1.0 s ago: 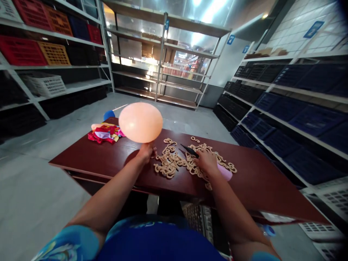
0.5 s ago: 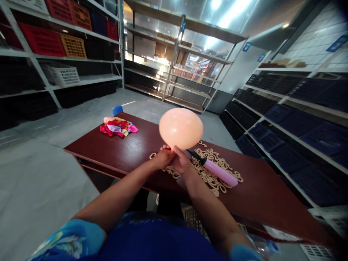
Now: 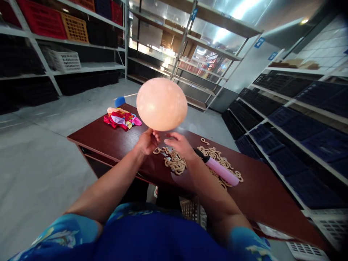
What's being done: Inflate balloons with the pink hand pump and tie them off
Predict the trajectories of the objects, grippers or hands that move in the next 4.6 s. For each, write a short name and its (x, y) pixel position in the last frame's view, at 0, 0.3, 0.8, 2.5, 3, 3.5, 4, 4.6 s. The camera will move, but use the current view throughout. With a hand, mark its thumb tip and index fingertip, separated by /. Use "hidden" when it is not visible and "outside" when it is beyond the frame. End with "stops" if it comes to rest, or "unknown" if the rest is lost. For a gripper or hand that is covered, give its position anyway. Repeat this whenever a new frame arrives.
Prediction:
peach balloon: (162, 105) (138, 109) (160, 122) (172, 121) (154, 118) (160, 121) (161, 126) (162, 125)
tan rubber band: (157, 151) (158, 151) (161, 140) (156, 138) (160, 140) (159, 140) (162, 143) (161, 142)
left hand: (155, 126)/(154, 131) (139, 125)/(141, 131) (155, 134)/(157, 138) (162, 139)/(160, 139) (159, 137)/(160, 139) (160, 139)/(162, 144) stops
right hand: (165, 141)/(165, 137) (164, 148)/(164, 149) (165, 139)/(166, 139) (160, 141)/(158, 140) (164, 143)/(163, 144) stops

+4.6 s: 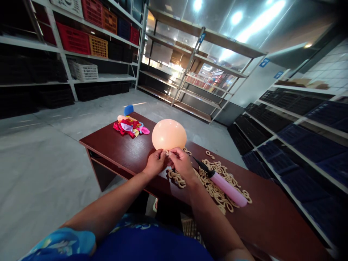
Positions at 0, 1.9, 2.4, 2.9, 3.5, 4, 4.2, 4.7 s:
peach balloon: (169, 135) (185, 119) hidden hidden hidden hidden hidden hidden
pink hand pump: (222, 183) (222, 183) (222, 183) (220, 178) (182, 171) (181, 170) stops
pink balloon: (145, 130) (145, 130) (147, 131) (144, 130) (153, 138) (151, 139) (151, 142) (150, 145)
tan rubber band: (166, 152) (186, 135) hidden hidden hidden hidden hidden hidden
left hand: (166, 152)/(167, 156) (156, 136)/(156, 135) (144, 130)/(144, 130) (145, 126)/(147, 128) (152, 136)/(154, 136) (153, 139)/(153, 138) (155, 140)/(153, 140) (156, 143)/(156, 142)
right hand: (170, 153)/(169, 154) (192, 134)/(193, 136) (199, 156)/(199, 153) (215, 184)/(218, 175) (182, 179)/(184, 165) (181, 178)/(182, 165) (179, 177)/(181, 165) (180, 176)/(183, 164)

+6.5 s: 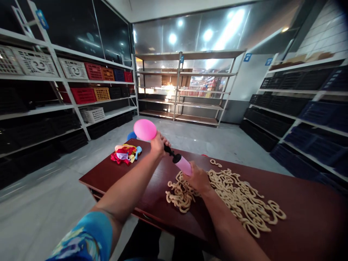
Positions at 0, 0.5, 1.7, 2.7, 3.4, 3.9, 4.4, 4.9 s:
pink balloon: (145, 130) (154, 130) (138, 127) (127, 127) (120, 124) (132, 130) (138, 138) (137, 138)
left hand: (159, 128)/(159, 138) (170, 133)/(169, 141) (158, 131)/(157, 139) (153, 130)/(151, 139) (148, 130)/(145, 137) (156, 137)/(153, 143) (161, 142)/(158, 149) (160, 141)/(159, 148)

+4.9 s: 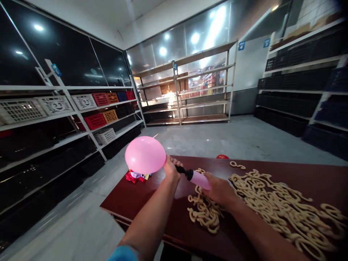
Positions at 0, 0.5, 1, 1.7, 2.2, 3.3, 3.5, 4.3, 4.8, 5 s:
pink hand pump: (198, 179) (201, 176) (202, 177) (268, 209) (241, 224) stops
pink balloon: (146, 155) (135, 149) (132, 152) (139, 167) (175, 161) (157, 159) (163, 160) (170, 172) (179, 163) (163, 166)
tan rubber band: hidden hidden hidden (201, 173) (201, 173) (201, 173) (198, 175) (178, 190) (176, 190) (177, 186)
left hand: (170, 154)/(170, 162) (162, 148)/(161, 155) (162, 151)/(162, 159) (168, 168)/(169, 175) (190, 189)/(185, 192) (161, 181)/(160, 186) (160, 181)/(160, 185) (174, 189)/(178, 192) (168, 182)/(169, 189) (168, 186)/(168, 190)
right hand: (207, 186)/(204, 175) (206, 185)/(204, 173) (206, 186)/(202, 171) (218, 192)/(216, 184) (181, 196)/(181, 187) (206, 174)/(206, 174) unknown

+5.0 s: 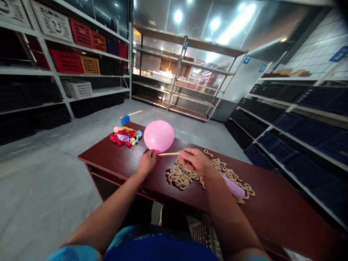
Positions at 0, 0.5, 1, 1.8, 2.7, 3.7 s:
pink balloon: (159, 136) (160, 135) (179, 134) (168, 138) (160, 138) (164, 137)
tan rubber band: (169, 154) (158, 151) (161, 149) (163, 152) stops
right hand: (179, 153)/(178, 160) (170, 147)/(165, 152) (164, 156)/(160, 156) (170, 151)/(167, 151) (163, 155)/(164, 154) (165, 156)/(164, 156)

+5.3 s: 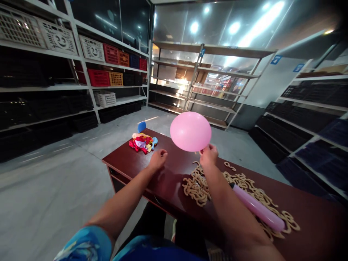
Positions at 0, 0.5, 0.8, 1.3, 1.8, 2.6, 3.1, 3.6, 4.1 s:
pink hand pump: (250, 203) (250, 203) (238, 187) (220, 189) (213, 192) (207, 188) (215, 166) (217, 167) (220, 166)
pink balloon: (190, 131) (200, 128) (191, 143) hidden hidden hidden hidden hidden hidden
light blue balloon: (155, 141) (156, 140) (157, 140) (171, 158) (174, 160) (167, 138) (163, 124) (178, 133) (167, 123)
left hand: (167, 154)/(167, 153) (156, 146)/(154, 146) (158, 140)/(158, 141) (170, 155)/(171, 154) (175, 159)/(176, 157) (173, 152)/(175, 160) (169, 124)/(171, 132) (186, 133)/(186, 142) (176, 124)/(176, 131)
right hand: (205, 142)/(208, 145) (208, 144)/(214, 142) (231, 186)/(237, 178) (218, 197)/(220, 184) (207, 198)/(210, 184) (199, 192)/(204, 181) (204, 167)/(208, 162) (205, 171)/(207, 167) (205, 171)/(208, 166)

